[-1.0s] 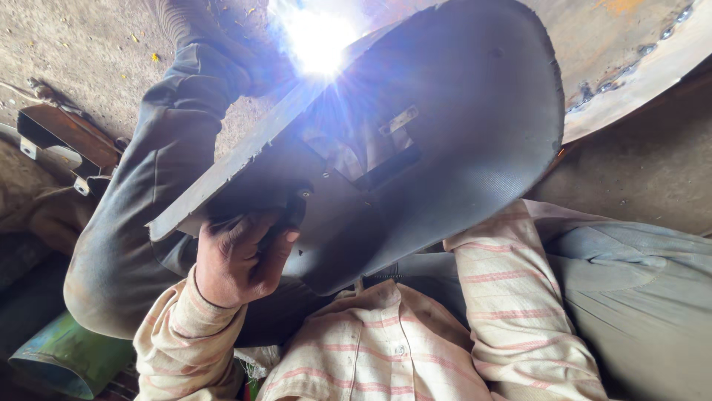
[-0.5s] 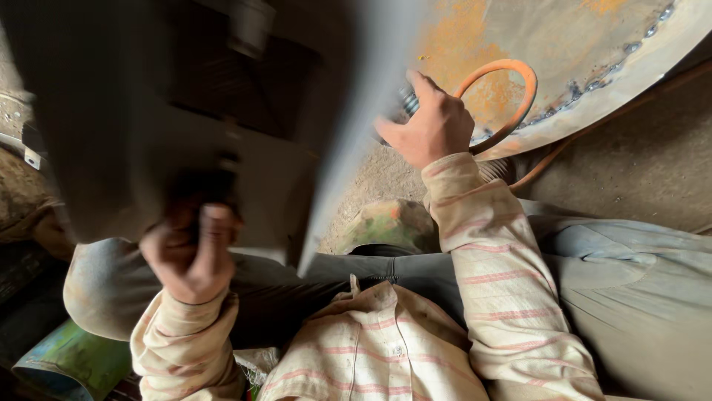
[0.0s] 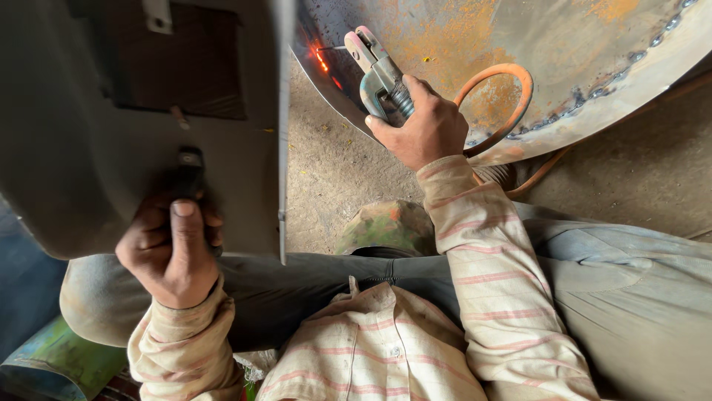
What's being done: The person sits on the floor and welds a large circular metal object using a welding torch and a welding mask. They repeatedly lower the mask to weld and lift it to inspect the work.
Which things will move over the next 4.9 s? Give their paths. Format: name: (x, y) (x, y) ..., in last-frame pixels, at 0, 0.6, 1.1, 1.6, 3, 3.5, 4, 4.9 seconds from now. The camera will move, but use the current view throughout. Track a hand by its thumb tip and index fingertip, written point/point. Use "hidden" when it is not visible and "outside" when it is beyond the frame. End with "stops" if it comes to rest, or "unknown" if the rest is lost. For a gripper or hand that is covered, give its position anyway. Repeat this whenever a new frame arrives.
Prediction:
dark grey handheld welding mask: (150, 117) (374, 161) (366, 160) (147, 101) (179, 114) (328, 143) (354, 156) (177, 110)
welding torch (electrode holder) with orange cable: (384, 80) hidden hidden (401, 59) (381, 90) hidden hidden (392, 88)
left hand: (187, 198)/(205, 204) (286, 232)/(287, 204) (283, 231)/(277, 219) (179, 187)/(191, 185) (186, 179)/(206, 198) (261, 212)/(257, 215) (281, 222)/(280, 215) (177, 172)/(199, 197)
right hand: (371, 120)/(404, 76) (403, 136)/(429, 104) (407, 136)/(432, 112) (390, 101)/(411, 80) (366, 125)/(402, 88) (382, 125)/(411, 96) (386, 124)/(413, 97) (377, 120)/(413, 83)

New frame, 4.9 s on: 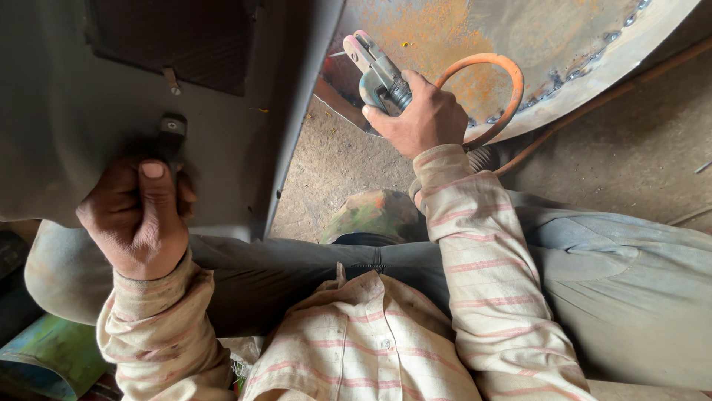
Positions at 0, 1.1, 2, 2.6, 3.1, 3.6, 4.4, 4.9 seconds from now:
dark grey handheld welding mask: (156, 95) (186, 100) (351, 189) (136, 104) (207, 64) (229, 76) (388, 145) (373, 154)
welding torch (electrode holder) with orange cable: (382, 78) (390, 90) (391, 85) (419, 72) (447, 60) (419, 79) (398, 64) (413, 65)
left hand: (156, 157)/(182, 186) (176, 163)/(196, 192) (263, 228)/(275, 200) (122, 179)/(154, 200) (181, 123)/(187, 152) (213, 128)/(221, 151) (304, 197)/(307, 168) (296, 196)/(296, 177)
right hand: (367, 111)/(402, 73) (372, 114)/(404, 82) (394, 134)/(425, 103) unknown

